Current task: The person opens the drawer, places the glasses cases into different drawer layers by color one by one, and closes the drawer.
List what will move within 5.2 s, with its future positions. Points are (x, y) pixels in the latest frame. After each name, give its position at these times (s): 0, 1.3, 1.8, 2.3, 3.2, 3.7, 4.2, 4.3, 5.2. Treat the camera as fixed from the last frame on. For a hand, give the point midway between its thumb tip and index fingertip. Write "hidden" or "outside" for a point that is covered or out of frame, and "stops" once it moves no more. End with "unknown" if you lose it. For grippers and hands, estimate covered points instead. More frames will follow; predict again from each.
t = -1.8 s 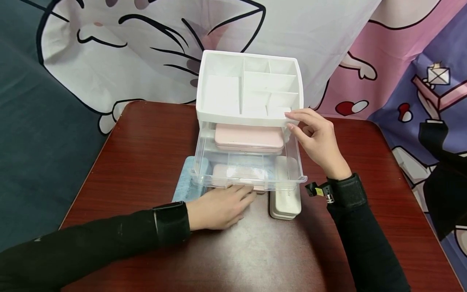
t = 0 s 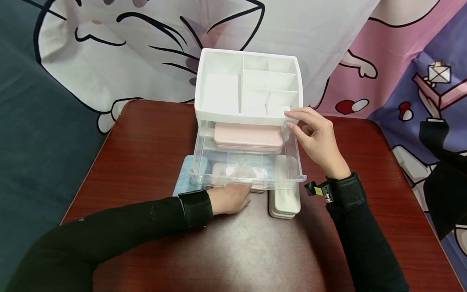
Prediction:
pink glasses case: (239, 176) hidden hidden (240, 184) (241, 197) (242, 202) (245, 206) (246, 208) (254, 220)

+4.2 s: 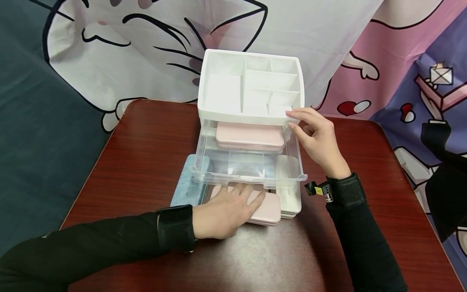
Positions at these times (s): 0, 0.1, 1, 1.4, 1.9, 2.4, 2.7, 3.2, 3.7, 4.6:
pink glasses case: (246, 204) (247, 206) (255, 218) (259, 221) (263, 222) (265, 221) (265, 218) (268, 209) (268, 199) (266, 185)
left hand: (245, 207) (246, 209) (255, 222) (258, 222) (263, 224) (268, 224) (270, 222) (273, 217) (273, 206) (269, 191)

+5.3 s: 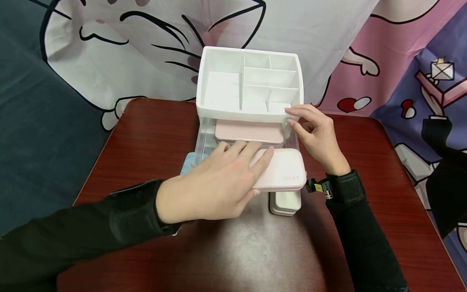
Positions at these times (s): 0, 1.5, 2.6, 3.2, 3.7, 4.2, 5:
pink glasses case: (260, 169) (249, 146) (249, 148) (250, 151) stops
left hand: (259, 174) (247, 147) (247, 149) stops

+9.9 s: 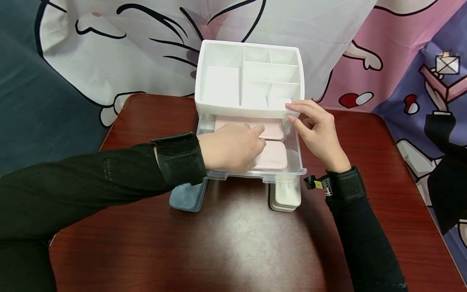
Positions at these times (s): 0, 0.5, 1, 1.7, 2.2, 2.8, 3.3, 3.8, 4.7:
left hand: (248, 156) (253, 152) (255, 150) (244, 159) (238, 158) (227, 156) (221, 155) (218, 156) (218, 148)

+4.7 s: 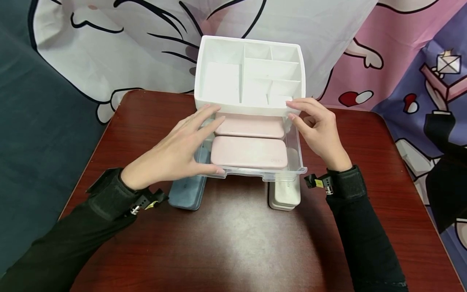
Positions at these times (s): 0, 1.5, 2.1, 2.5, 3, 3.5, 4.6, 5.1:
clear plastic drawer: (249, 145) (247, 143) (247, 142) (248, 134) (248, 132) (248, 131) (249, 126) (250, 122)
left hand: (218, 146) (213, 144) (213, 145) (216, 141) (216, 138) (211, 128) (210, 123) (205, 122)
right hand: (283, 110) (283, 111) (284, 110) (284, 110) (283, 109) (293, 114) (287, 128) (288, 125)

